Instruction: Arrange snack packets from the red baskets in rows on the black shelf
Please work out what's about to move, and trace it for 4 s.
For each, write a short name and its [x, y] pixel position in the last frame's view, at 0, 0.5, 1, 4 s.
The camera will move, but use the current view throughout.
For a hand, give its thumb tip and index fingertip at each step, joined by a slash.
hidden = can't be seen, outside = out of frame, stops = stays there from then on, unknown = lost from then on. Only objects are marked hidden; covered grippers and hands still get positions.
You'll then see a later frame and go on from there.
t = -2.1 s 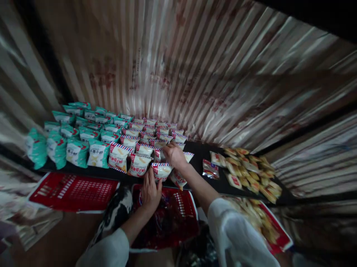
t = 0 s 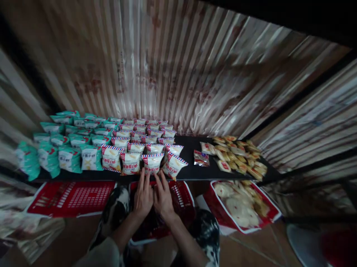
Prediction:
left hand: [149, 186]/[149, 173] [149, 203]/[155, 193] [149, 222]/[154, 210] [168, 197]/[170, 201]
right hand: [155, 189]/[155, 174] [169, 199]/[166, 186] [176, 187]/[173, 175] [183, 220]/[182, 220]

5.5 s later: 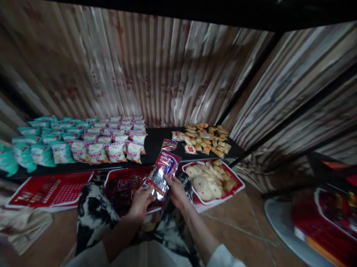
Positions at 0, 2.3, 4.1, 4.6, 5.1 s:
red and silver foil packet: [163, 174] [154, 128] stops
left hand: [154, 185]/[152, 186] [157, 139]/[155, 137] [141, 183]/[142, 181] [130, 182]/[130, 182] [128, 179]/[130, 178]
right hand: [164, 175]/[163, 175] [158, 131]/[157, 128] [146, 163]/[144, 165] [139, 188]/[135, 188] [139, 188]/[136, 179]

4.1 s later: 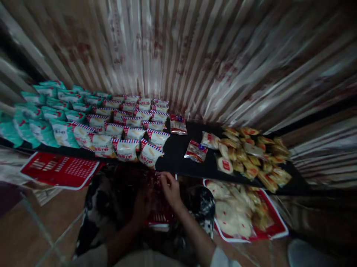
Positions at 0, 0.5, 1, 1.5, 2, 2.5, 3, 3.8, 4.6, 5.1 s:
red and silver foil packet: hidden [144, 195] [143, 194] [155, 197] [181, 189] [190, 162] [187, 127] [178, 124] stops
left hand: [150, 192]/[152, 191] [137, 182]/[138, 183] [136, 184]/[138, 183] [156, 209]/[157, 202] [171, 204]/[169, 194] [183, 172]/[178, 164] [186, 144]/[189, 138] [180, 146]/[182, 139] [178, 146]/[179, 139] [178, 147]/[178, 139]
right hand: [162, 174]/[158, 173] [147, 191]/[142, 189] [147, 194]/[145, 180] [157, 199]/[151, 197] [189, 190]/[182, 185] [197, 171]/[200, 161] [193, 134]/[196, 128] [177, 130]/[178, 123] stops

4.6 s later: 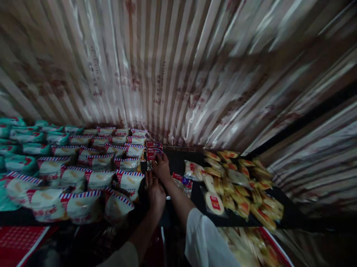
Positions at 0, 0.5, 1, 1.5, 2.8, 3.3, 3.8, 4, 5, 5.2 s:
red and silver foil packet: [183, 185] [183, 185] [183, 185] [179, 185] [167, 238] [169, 233] [166, 232] [170, 231] [164, 215] [161, 199]
left hand: [157, 184]/[158, 173] [157, 185]/[157, 174] [170, 216]/[164, 194] outside outside outside [155, 257]/[153, 255] [160, 258]/[158, 255] [155, 224]/[146, 200] [156, 221]/[152, 200]
right hand: [154, 161]/[157, 154] [154, 161]/[158, 154] [159, 179]/[159, 169] [175, 208]/[175, 194] outside outside/[198, 266] outside outside/[197, 266] [179, 224]/[175, 229] [175, 206]/[171, 210]

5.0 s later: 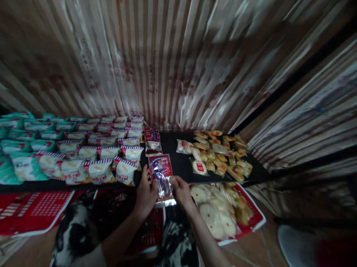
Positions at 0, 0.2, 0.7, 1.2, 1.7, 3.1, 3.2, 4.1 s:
red and silver foil packet: [162, 178] [159, 168] [160, 162] [159, 163] [157, 155] [152, 153] [151, 157] [156, 159]
left hand: [155, 178]/[147, 165] [155, 178]/[152, 166] [156, 172]/[160, 165] [165, 178]/[170, 172] [160, 178]/[166, 172] [155, 179]/[159, 170] [155, 188]/[161, 182] unknown
right hand: [172, 177]/[170, 182] [169, 169]/[167, 173] [167, 165]/[170, 159] unknown

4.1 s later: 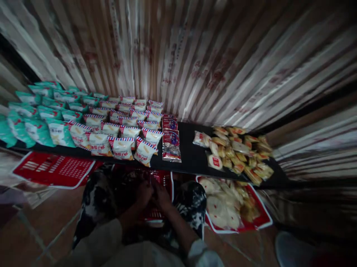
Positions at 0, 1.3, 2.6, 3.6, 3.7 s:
red and silver foil packet: hidden [188, 162] [172, 120] stops
right hand: [154, 199]/[152, 180] [194, 170]/[196, 161] [176, 124]/[176, 120] [168, 119]/[167, 118] [168, 119]/[167, 117]

